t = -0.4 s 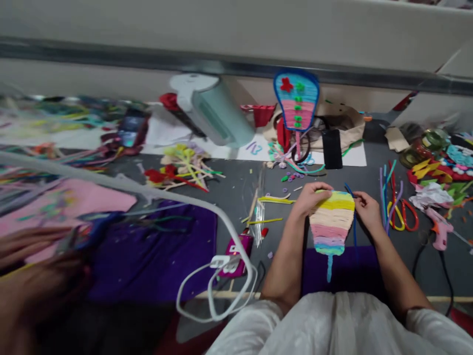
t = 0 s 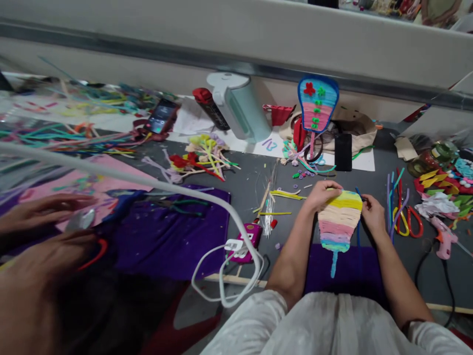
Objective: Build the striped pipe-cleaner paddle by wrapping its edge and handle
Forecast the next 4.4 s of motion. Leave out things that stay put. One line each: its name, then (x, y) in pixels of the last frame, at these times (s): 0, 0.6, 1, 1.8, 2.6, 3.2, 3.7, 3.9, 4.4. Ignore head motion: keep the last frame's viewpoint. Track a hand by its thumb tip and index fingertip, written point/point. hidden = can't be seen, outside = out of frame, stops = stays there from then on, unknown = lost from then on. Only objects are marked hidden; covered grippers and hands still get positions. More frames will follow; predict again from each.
right hand: (363, 203)/(361, 196) (370, 200)/(367, 196) (380, 201)/(380, 204) (456, 202)/(445, 202) outside (449, 180)/(448, 175) (412, 176)/(412, 169) (399, 173)/(395, 169) (373, 177)/(375, 165)

